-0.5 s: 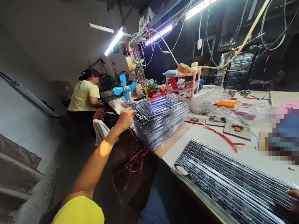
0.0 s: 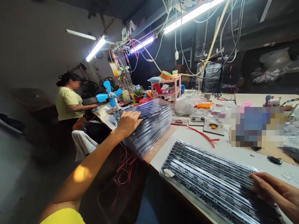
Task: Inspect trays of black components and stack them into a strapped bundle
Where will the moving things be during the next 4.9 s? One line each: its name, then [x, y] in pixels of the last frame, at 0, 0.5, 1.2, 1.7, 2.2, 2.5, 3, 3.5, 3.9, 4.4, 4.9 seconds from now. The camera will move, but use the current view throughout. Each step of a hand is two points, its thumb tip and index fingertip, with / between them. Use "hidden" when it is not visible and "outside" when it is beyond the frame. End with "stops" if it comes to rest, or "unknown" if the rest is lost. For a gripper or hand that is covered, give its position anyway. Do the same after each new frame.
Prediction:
clear ribbed plastic tray lid: [213, 176] [213, 176] [213, 176] [213, 176] [209, 163] [207, 164] [229, 162] [167, 104] [153, 113] [144, 113] [147, 109]
tray of black components: [213, 179] [213, 179] [213, 179] [213, 179] [210, 165] [208, 165] [203, 161] [196, 155] stops
small white paper piece: [169, 173] [169, 173] [169, 173] [169, 173] [169, 173] [169, 173] [169, 173] [167, 160] [218, 153] hidden hidden
left hand: [141, 119]/[141, 114] [130, 116]/[135, 111] [139, 129]/[133, 119] [143, 138]/[142, 131] [175, 159]/[175, 148] [176, 165]/[175, 149] [176, 167]/[173, 147] [163, 150]/[166, 145] [157, 138]/[161, 136] [149, 114]/[159, 115] [163, 144]/[164, 140]

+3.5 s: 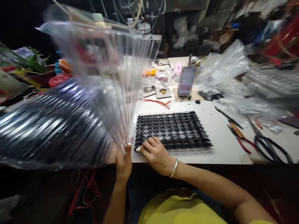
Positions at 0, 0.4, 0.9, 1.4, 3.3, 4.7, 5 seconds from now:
clear ribbed plastic tray lid: [107, 78] [82, 101] [48, 109] [57, 98] stops
tray of black components: [171, 132] [171, 132] [171, 132] [171, 132] [181, 138] [180, 133] [179, 129]
small white paper piece: [139, 149] [178, 117] hidden hidden hidden hidden hidden
left hand: [129, 143]/[130, 134] [114, 134]/[118, 128] [74, 106]/[99, 101] [126, 137]/[125, 130] [135, 143]/[140, 139] [134, 142]/[132, 134] [140, 138]/[138, 130]
right hand: [141, 151]/[142, 152] [186, 117]/[180, 117] [203, 114]/[197, 112] [207, 118]/[198, 113] [221, 146]/[223, 135] [212, 130]/[214, 129] [211, 131]/[208, 129]

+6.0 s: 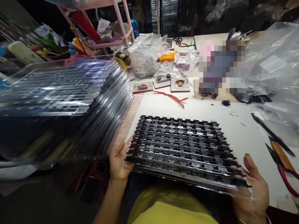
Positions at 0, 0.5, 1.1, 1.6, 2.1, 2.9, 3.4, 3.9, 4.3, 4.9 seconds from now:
tray of black components: [181, 148] [180, 146] [183, 143] [183, 139] [181, 138] [181, 140] [180, 139] [182, 135] [190, 135] [192, 137]
left hand: [130, 141]/[139, 131] [134, 147]/[133, 134] [127, 142]/[128, 132] [137, 146]/[137, 133] [137, 146]/[136, 132] [135, 150]/[135, 135] [133, 148]/[133, 137] [123, 143]/[130, 134] [122, 144]/[127, 134] [123, 146]/[138, 144]
right hand: [239, 157]/[233, 151] [234, 154]/[226, 152] [236, 151]/[229, 148] [234, 154]/[229, 147] [234, 151]/[224, 144] [239, 163]/[229, 151] [241, 160]/[230, 151] [241, 161]/[232, 155] [248, 163]/[231, 154] [257, 168]/[234, 163]

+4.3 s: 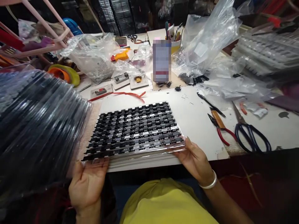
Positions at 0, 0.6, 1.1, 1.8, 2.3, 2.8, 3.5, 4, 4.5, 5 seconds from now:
tray of black components: [135, 129] [136, 130] [135, 132] [136, 137] [135, 145] [136, 146] [130, 155] [132, 144] [137, 138] [139, 135]
left hand: [78, 161]/[83, 148] [80, 163]/[94, 155] [78, 160]/[94, 154] [81, 161]/[93, 162] [77, 162]/[93, 147] [101, 178]/[99, 161] [122, 126]/[119, 112] [97, 127]/[98, 113] [87, 144]/[88, 134] [92, 136]/[96, 130]
right hand: [186, 136]/[174, 134] [191, 138]/[178, 140] [192, 140]/[179, 142] [193, 138]/[182, 143] [169, 177]/[164, 180] unknown

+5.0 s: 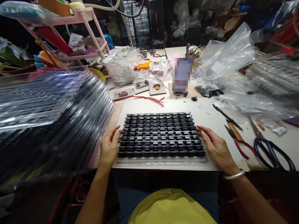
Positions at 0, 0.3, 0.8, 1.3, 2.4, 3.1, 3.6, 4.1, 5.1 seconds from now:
clear ribbed plastic tray lid: [37, 98] [37, 98] [37, 98] [37, 98] [37, 98] [37, 98] [37, 98] outside [162, 127]
left hand: [120, 131]/[120, 126] [121, 123]/[123, 119] [121, 124]/[122, 119] [125, 127]/[127, 124] [113, 124]/[114, 116] [113, 143]/[115, 134] [111, 153]/[112, 141] [74, 121]/[69, 107] [113, 134]/[113, 124]
right hand: [201, 132]/[197, 126] [196, 126]/[192, 120] [198, 124]/[194, 118] [196, 125]/[193, 118] [206, 119]/[198, 114] unknown

